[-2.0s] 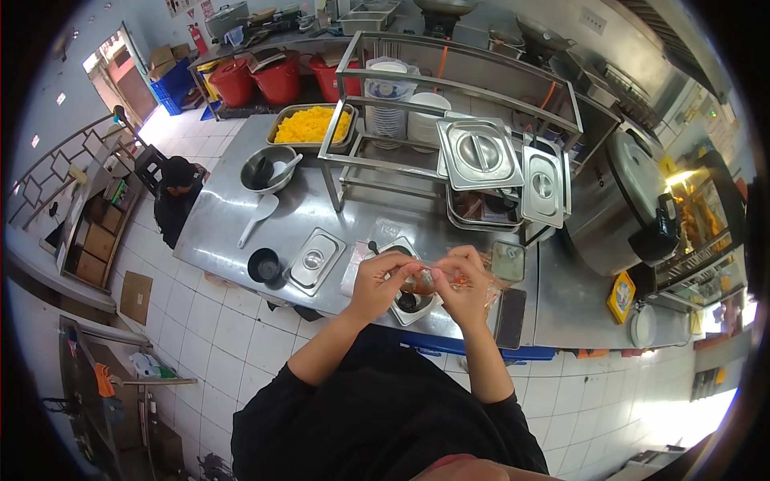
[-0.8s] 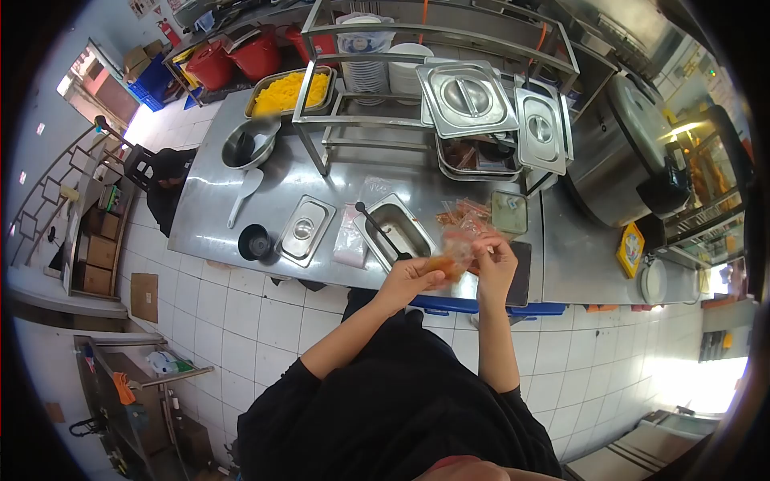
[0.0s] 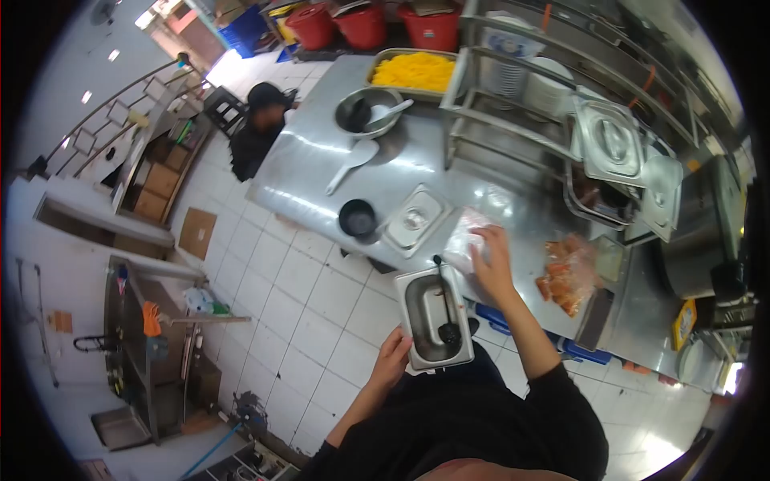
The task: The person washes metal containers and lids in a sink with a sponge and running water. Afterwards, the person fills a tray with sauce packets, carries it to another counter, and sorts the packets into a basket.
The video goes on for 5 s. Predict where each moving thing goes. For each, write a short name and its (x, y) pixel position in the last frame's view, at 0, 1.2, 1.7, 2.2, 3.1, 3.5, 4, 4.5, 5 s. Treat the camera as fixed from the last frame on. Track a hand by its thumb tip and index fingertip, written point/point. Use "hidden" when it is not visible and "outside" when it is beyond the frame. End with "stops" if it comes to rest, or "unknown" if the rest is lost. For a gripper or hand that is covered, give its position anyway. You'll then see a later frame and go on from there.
small steel container: (433, 317) (187, 410) (153, 411) (120, 360) (164, 349) (155, 348) stops
small steel lid: (415, 220) (189, 337) (123, 363) (140, 339) (150, 329) stops
small black ladle: (445, 307) (189, 408) (154, 411) (119, 358) (161, 348) (140, 345) stops
left hand: (407, 335)/(415, 330) (212, 420)/(212, 418) (172, 421)/(171, 420) (128, 366)/(130, 367) (165, 355)/(166, 359) (126, 348)/(126, 346) (119, 346)/(121, 341) (116, 343)/(117, 345) (104, 350)/(106, 347)
right hand: (472, 248)/(477, 231) (180, 346)/(172, 344) (117, 363)/(113, 363) (135, 335)/(131, 336) (116, 339)/(114, 338) (111, 343)/(112, 344) (118, 344)/(118, 346) (128, 345)/(128, 347) (129, 347)/(130, 349)

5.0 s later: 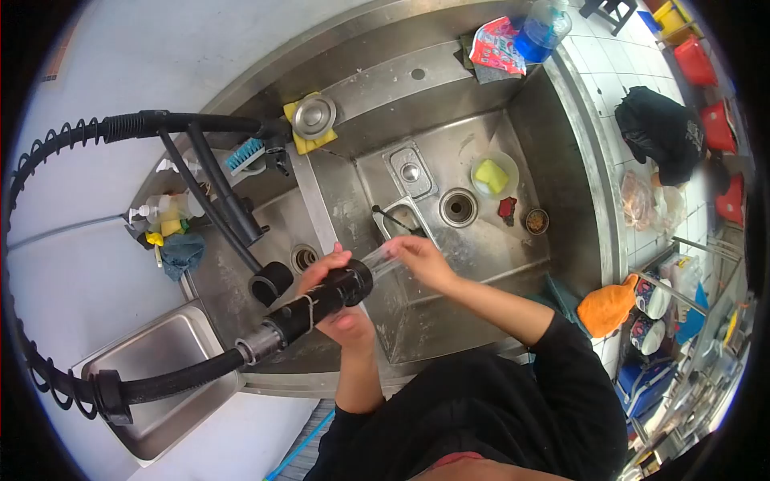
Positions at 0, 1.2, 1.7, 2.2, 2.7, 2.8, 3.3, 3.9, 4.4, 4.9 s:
small black ladle: (396, 221) (414, 230) (374, 267) (349, 279) (342, 303) (344, 297) (369, 306) (373, 330) (373, 330) (387, 300)
yellow-green sponge: (491, 176) (446, 176) (358, 223) (376, 228) (384, 218) (368, 247) (395, 264) (390, 239) hidden hidden
black faucet spray head with hose: (322, 301) (298, 301) stops
left hand: (343, 323)/(319, 267) (401, 236)/(399, 236) (381, 274)/(378, 266) (379, 281)/(385, 277) (366, 286)/(375, 289) (369, 282)/(379, 291) (390, 271)/(402, 281) (389, 268)/(397, 267) (380, 278)/(385, 276) (351, 281)/(356, 270)
right hand: (393, 250)/(384, 250) (447, 184)/(448, 168) (355, 227)/(361, 219) (392, 186)/(378, 187) (382, 203)/(387, 182) (364, 221)/(365, 198) (372, 215)/(375, 229) (381, 235)/(382, 227) (448, 272)/(449, 253) (426, 259)/(436, 247)

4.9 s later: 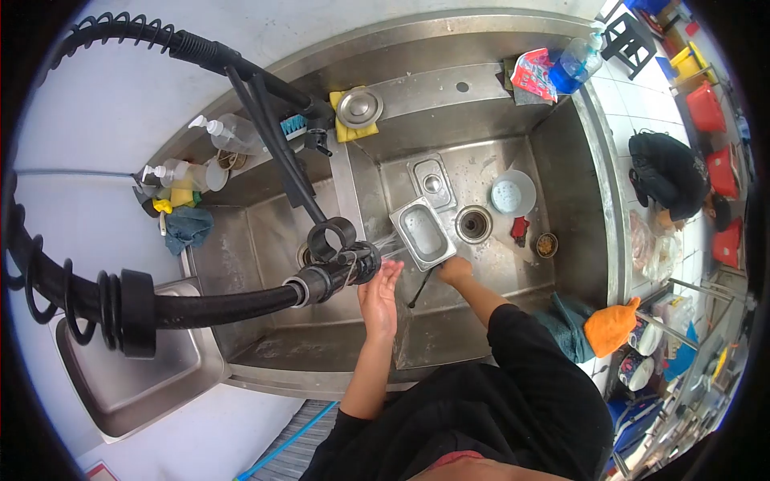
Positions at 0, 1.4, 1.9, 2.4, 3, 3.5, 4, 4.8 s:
small black ladle: (421, 289) (399, 256) (409, 267) (407, 271) (446, 272) stops
yellow-green sponge: hidden (411, 263) (429, 276) (433, 269) (404, 268) (408, 270) (426, 282) (405, 252)
left hand: (377, 271)/(382, 262) (401, 247)/(380, 232) (379, 255)/(377, 233) (376, 253)/(369, 242) (383, 252)/(398, 245) (400, 256)/(421, 257) (421, 262)/(432, 267) (391, 248)/(409, 238)
right hand: (437, 270)/(448, 261) (420, 265)/(414, 246) (418, 280)/(418, 265) (423, 275)/(425, 252) (408, 285)/(406, 266) (417, 293)/(409, 285) (427, 276)/(415, 267) (403, 271)/(412, 260)

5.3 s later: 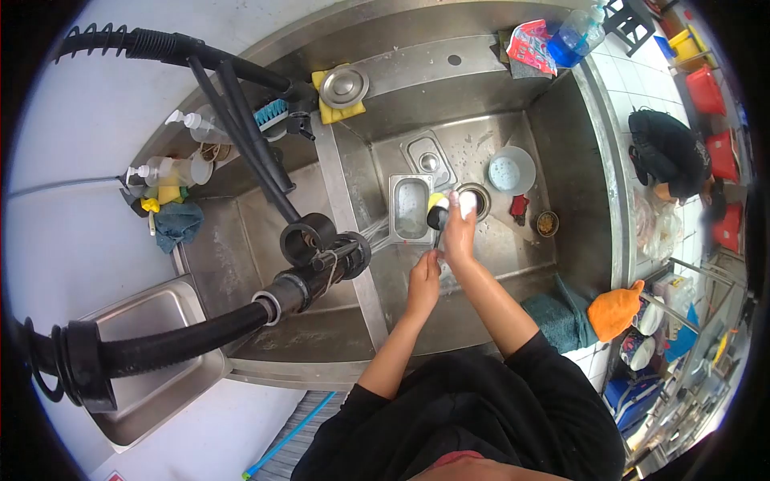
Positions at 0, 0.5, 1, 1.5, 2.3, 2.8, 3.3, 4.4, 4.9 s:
small steel container: (410, 208) (410, 208) (417, 219) (418, 218) (423, 222) (440, 229) (417, 208) (425, 221) (440, 254)
small black ladle: (437, 234) (492, 295) stops
yellow-green sponge: (440, 203) (475, 232) (455, 241) (438, 218) (430, 227) (424, 235) (417, 245) hidden (459, 236)
left hand: (433, 252)/(441, 257) (414, 241)/(414, 245) (400, 224)/(391, 216) (398, 232)/(397, 211) (446, 282)/(445, 281) (390, 224)/(394, 213) (388, 231)/(378, 216) (401, 255)/(402, 227) (421, 263)/(431, 237)
right hand: (450, 196)/(449, 202) (469, 229)/(473, 234) (456, 235)/(459, 228) (431, 233)/(426, 218) (444, 181)/(429, 193) (416, 260)/(410, 244) (415, 275)/(404, 252) (400, 262)/(399, 250) (453, 258)/(449, 245)

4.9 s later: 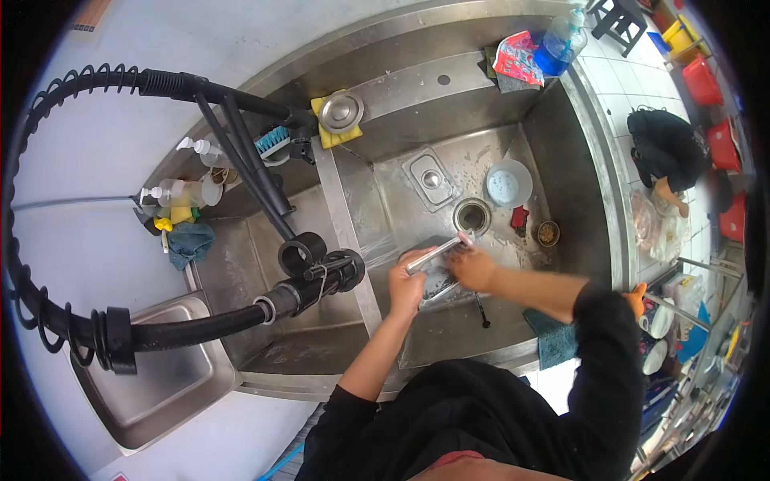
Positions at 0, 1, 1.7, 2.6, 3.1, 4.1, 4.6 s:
small steel container: (438, 268) (440, 242) (446, 262) stops
small steel lid: (431, 179) (431, 179) (428, 167) (440, 232) (441, 241) (410, 253) (421, 260)
yellow-green sponge: (458, 250) (434, 244) hidden (401, 263) (474, 252) (501, 180) (507, 186)
left hand: (420, 277)/(428, 252) (429, 277)/(421, 254) (377, 257)/(385, 261) (391, 252)/(406, 247) (391, 235)/(406, 228) (385, 277)/(363, 243) (377, 290)/(369, 254)
right hand: (453, 272)/(448, 259) (423, 252)/(438, 250) (424, 193)/(450, 167) (390, 268)/(384, 244) (457, 259)/(455, 241) (498, 175)/(516, 163) (355, 234)/(352, 210)

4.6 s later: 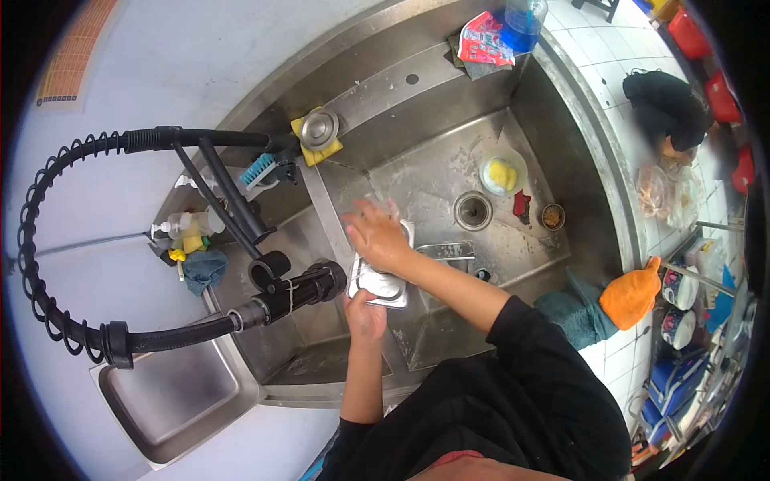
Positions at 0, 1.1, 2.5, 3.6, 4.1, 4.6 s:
small steel container: (448, 256) (448, 256) (448, 256) (432, 264) (431, 237) (430, 234)
small steel lid: (381, 265) (374, 261) (373, 258) (340, 258) (368, 266) (348, 296)
left hand: (371, 296)/(362, 262) (343, 246)/(366, 235) (346, 263)/(379, 230) (335, 270)/(333, 263) (378, 261)/(370, 256) (390, 287)/(401, 263)
right hand: (344, 244)/(340, 222) (401, 310)/(383, 291) (385, 296)/(379, 263) (433, 283)/(427, 271) (428, 273)/(428, 272) (438, 270)/(436, 268)

